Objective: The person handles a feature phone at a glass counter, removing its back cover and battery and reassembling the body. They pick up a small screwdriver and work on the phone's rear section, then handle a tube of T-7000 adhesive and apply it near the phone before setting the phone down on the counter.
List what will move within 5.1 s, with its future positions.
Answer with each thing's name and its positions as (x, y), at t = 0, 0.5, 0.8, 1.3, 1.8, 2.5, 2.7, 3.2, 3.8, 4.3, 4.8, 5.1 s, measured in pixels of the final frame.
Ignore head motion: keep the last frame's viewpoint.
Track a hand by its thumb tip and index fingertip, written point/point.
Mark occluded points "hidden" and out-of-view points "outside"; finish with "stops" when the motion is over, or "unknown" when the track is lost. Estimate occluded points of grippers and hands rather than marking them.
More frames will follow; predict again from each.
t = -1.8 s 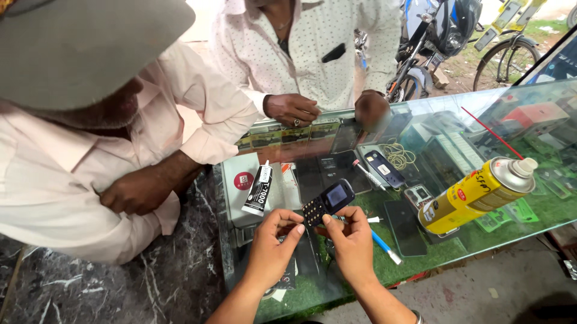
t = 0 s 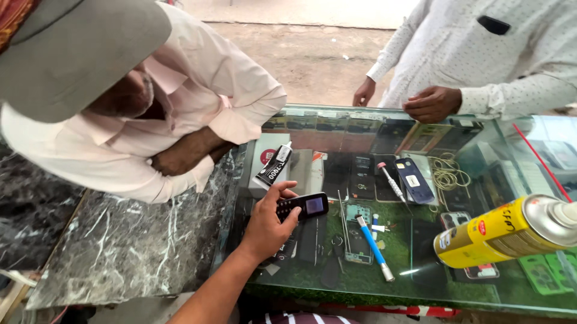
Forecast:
black feature phone: (302, 207) (302, 208) (299, 210) (296, 211) (293, 207) (297, 215) (297, 214) (300, 217) (300, 223) (296, 221) stops
red phone battery: hidden hidden hidden hidden hidden hidden (286, 222) (287, 223) (285, 229) (282, 224) (298, 229) (298, 229)
left hand: (298, 211)/(294, 185) (299, 216)/(294, 191) (297, 218)/(299, 191) (296, 226)/(292, 185) (296, 223)/(291, 184) (303, 230)/(305, 194) (294, 216)/(312, 203) (293, 213)/(312, 216) (296, 220)/(313, 216) (287, 214)/(307, 217) (286, 210)/(308, 212) (286, 207)/(309, 209)

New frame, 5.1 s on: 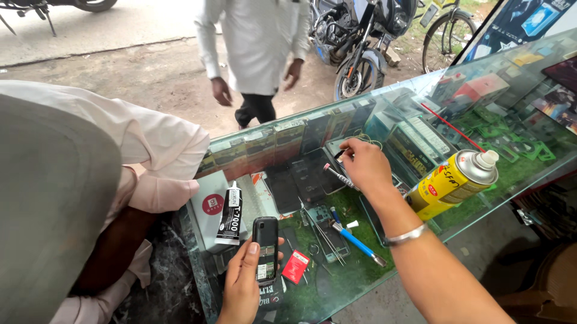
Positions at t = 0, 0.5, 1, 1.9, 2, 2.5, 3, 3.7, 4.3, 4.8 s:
black feature phone: (265, 250) (267, 248) (264, 246) (263, 246) (262, 245) (264, 242) (267, 241) (271, 241) (274, 240) (277, 241)
left hand: (252, 244)/(273, 232) (255, 242)/(276, 231) (246, 238)/(272, 227) (250, 245)/(262, 222) (251, 246)/(261, 221) (254, 247)/(258, 216) (258, 248)/(258, 214) (262, 249)/(255, 213) (268, 259)/(250, 217) (271, 263)/(253, 218)
right hand: (339, 157)/(340, 148) (343, 159)/(345, 149) (324, 193)/(322, 164) (274, 259)/(272, 247) (275, 256)/(272, 245) (278, 250)/(278, 241) (280, 259)/(272, 245) (281, 257)/(274, 245) (282, 257)/(272, 246) (280, 261)/(279, 248)

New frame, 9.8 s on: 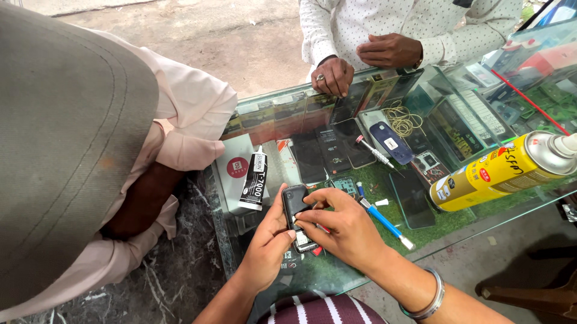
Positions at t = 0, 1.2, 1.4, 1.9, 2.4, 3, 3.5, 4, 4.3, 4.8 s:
black feature phone: (299, 218) (298, 217) (298, 216) (287, 212) (283, 214) (296, 217) (296, 217) (295, 222) (288, 223) (280, 222)
red phone battery: (317, 250) (317, 250) (317, 250) (319, 236) (326, 242) (318, 224) (310, 223) (295, 236) (290, 235) (286, 236)
left hand: (292, 235)/(289, 185) (291, 234)/(285, 186) (288, 235)/(283, 185) (280, 226)/(269, 178) (279, 224)/(270, 178) (281, 229)/(289, 182) (281, 225)/(290, 184) (283, 222)/(293, 188) (280, 219)/(287, 188) (280, 222)/(279, 190)
right hand: (304, 228)/(300, 217) (311, 221)/(306, 210) (341, 203)/(339, 192) (315, 251)/(323, 218) (319, 252)/(327, 217) (330, 221)/(330, 208) (318, 223)/(316, 209) (303, 237)/(299, 217) (294, 255)/(292, 219) (343, 194)/(343, 170)

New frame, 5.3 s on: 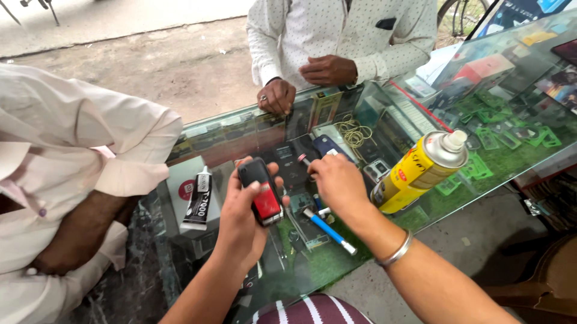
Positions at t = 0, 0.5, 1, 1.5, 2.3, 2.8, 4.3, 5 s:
black feature phone: (261, 191) (256, 183) (253, 187) (258, 188) (276, 192) (291, 198) stops
red phone battery: (266, 202) (260, 193) (258, 197) (261, 198) (279, 203) (294, 208) stops
small silver screwdriver with pink cap: (307, 163) (460, 242) (443, 221) (493, 207) (353, 161) (338, 165) (340, 151) (307, 179)
yellow spray can with red straw: (416, 173) (416, 173) (427, 185) (450, 149) stops
left hand: (258, 187)/(252, 161) (255, 179)/(248, 153) (251, 181)/(247, 159) (256, 181)/(253, 162) (277, 187)/(275, 163) (287, 191)/(288, 167) (289, 194)/(284, 164) (294, 199)/(285, 168)
right hand: (315, 174)/(313, 170) (414, 239)/(453, 213) (400, 223)/(432, 201) (451, 191)/(476, 185) (346, 173)/(348, 155) (313, 181)/(330, 160) (342, 163)/(352, 123) (318, 194)/(323, 175)

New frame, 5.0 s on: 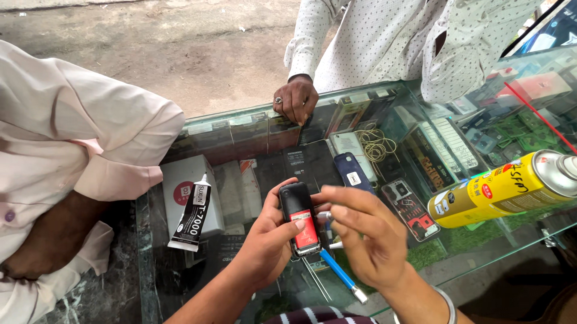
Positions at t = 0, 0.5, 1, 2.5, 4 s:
small silver screwdriver with pink cap: (325, 214) (333, 204) (338, 211) (361, 192) (329, 192)
left hand: (303, 221)/(297, 180) (294, 234)/(295, 178) (296, 233)/(297, 179) (283, 208)/(311, 180) (292, 215)/(320, 191)
right hand: (333, 226)/(344, 210) (338, 218)/(357, 198) (363, 207)/(374, 191) (344, 208)/(361, 167) (339, 197)/(362, 163)

